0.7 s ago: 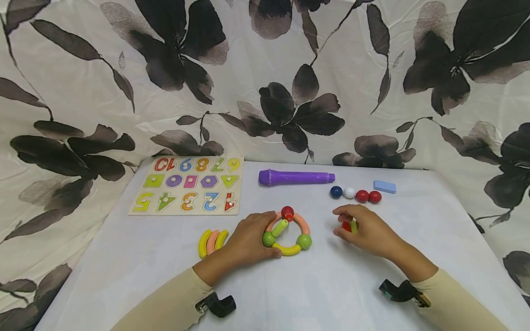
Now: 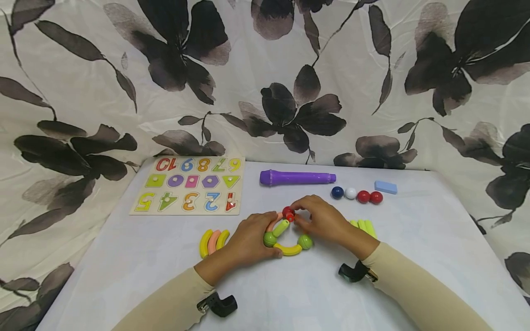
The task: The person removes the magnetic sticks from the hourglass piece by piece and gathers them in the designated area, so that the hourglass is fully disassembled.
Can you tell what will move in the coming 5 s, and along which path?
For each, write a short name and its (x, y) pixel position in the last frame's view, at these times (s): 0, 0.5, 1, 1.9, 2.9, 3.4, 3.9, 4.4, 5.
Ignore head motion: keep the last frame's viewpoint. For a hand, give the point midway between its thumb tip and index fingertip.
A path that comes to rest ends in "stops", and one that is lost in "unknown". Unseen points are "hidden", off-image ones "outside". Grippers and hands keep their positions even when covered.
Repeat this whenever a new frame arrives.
red straight magnetic stick: (290, 216) (290, 217) (289, 210) (306, 195) (375, 201) (383, 219) (378, 229) stops
right hand: (285, 215) (282, 214) (280, 214) (296, 197) (366, 202) (372, 221) (367, 230) (364, 228) (304, 223)

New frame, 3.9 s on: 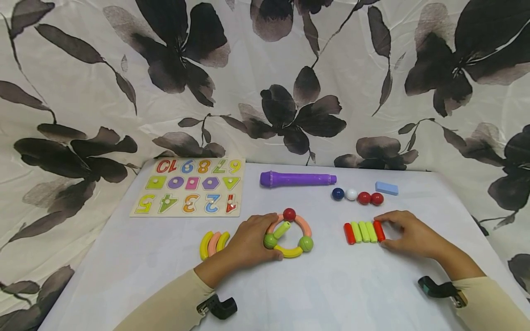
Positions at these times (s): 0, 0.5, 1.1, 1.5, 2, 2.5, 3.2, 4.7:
lime green straight magnetic stick: (282, 230) (282, 230) (282, 230) (282, 230) (281, 230) (281, 231) (296, 229) (398, 226)
right hand: (367, 232) (365, 229) (305, 224) (278, 228) (268, 233) (267, 236) (283, 231) (378, 226)

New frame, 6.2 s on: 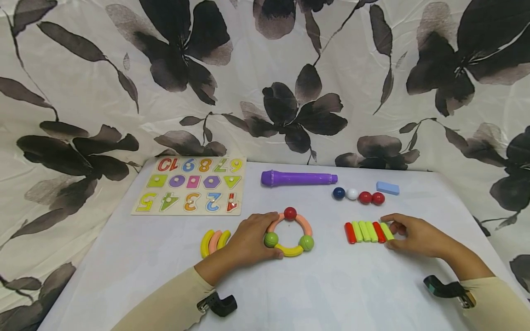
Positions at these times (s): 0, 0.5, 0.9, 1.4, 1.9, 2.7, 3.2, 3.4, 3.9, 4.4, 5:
red magnetic ball: (290, 213) (290, 213) (290, 213) (288, 218) (285, 217) (281, 217) (281, 218) (281, 218) (278, 220) (270, 221) (260, 212)
green magnetic ball: (271, 239) (271, 239) (271, 239) (273, 247) (281, 250) (285, 251) (285, 251) (285, 251) (285, 251) (291, 258) (291, 258)
green magnetic ball: (306, 243) (306, 243) (306, 243) (309, 246) (313, 236) (311, 231) stops
pink curved magnetic stick: (276, 222) (276, 222) (276, 222) (273, 229) (275, 230) (273, 238) (273, 238) (273, 238) (273, 238) (276, 243) (276, 243)
yellow curved magnetic stick: (290, 252) (290, 252) (290, 252) (291, 258) (300, 252) (303, 250) (304, 250) (304, 250) (304, 251) (308, 253) (308, 253)
left hand: (274, 233) (274, 233) (274, 233) (273, 236) (272, 228) (271, 215) (280, 218) (279, 218) (273, 220) (269, 223) (257, 211)
right hand: (373, 233) (370, 226) (328, 229) (297, 241) (300, 233) stops

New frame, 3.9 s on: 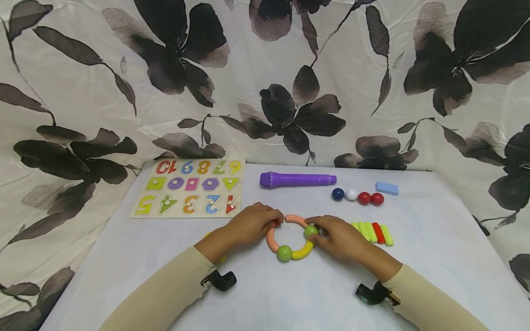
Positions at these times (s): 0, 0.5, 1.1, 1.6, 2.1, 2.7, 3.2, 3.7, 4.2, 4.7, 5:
red magnetic ball: (277, 222) (269, 223) (259, 214) (258, 193) stops
pink curved magnetic stick: (271, 239) (275, 245) (275, 245) (275, 245) (275, 245) (275, 241) (275, 238) (270, 244) (258, 240) (246, 234) (214, 234)
left hand: (272, 222) (268, 224) (256, 213) (254, 193) (253, 193) (270, 230) (272, 246) (269, 247) (259, 238) (243, 233) (214, 234)

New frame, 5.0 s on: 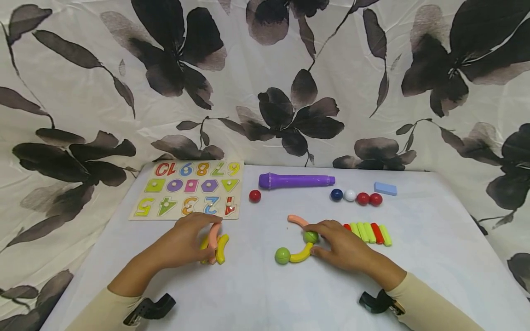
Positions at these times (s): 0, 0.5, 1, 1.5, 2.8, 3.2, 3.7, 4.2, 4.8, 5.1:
green magnetic ball: (282, 256) (282, 256) (280, 254) (277, 249) (277, 247) (259, 219) (243, 199) stops
green magnetic ball: (311, 236) (311, 237) (311, 237) (312, 242) (311, 242) (311, 241) (311, 242) (311, 242) (307, 243) (301, 246)
pink curved magnetic stick: (213, 236) (194, 244) stops
pink curved magnetic stick: (298, 220) (298, 220) (299, 220) (303, 221) (304, 220) (305, 221) (304, 221) (304, 221) (305, 221) (314, 228)
yellow curved magnetic stick: (302, 255) (302, 255) (300, 256) (295, 256) (293, 255) (294, 255) (293, 255) (293, 255) (288, 251) (285, 246)
left hand: (213, 236) (193, 243) (195, 244) (244, 247) (273, 247) (256, 220) (239, 199) (241, 200) (254, 210) (272, 244)

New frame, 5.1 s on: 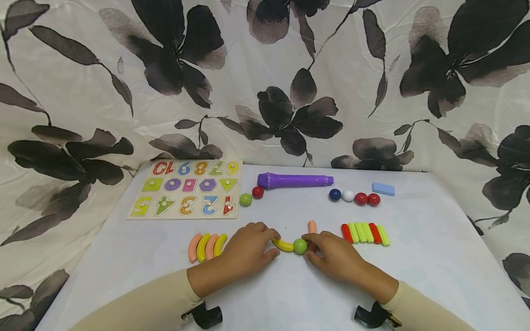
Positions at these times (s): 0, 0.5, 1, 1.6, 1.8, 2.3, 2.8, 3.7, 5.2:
green magnetic ball: (300, 246) (295, 249) (297, 249) (297, 247) (297, 247) (297, 247) (297, 247) (292, 256) (266, 209)
pink curved magnetic stick: (312, 228) (313, 232) (312, 231) (308, 232) (308, 232) (308, 232) (308, 232) (300, 238) (298, 242)
yellow curved magnetic stick: (284, 246) (280, 242) (279, 244) (273, 241) (257, 234) (199, 232) (184, 245) stops
left hand: (270, 244) (275, 242) (274, 242) (271, 239) (256, 236) (198, 234) (183, 246) (271, 253) (262, 209)

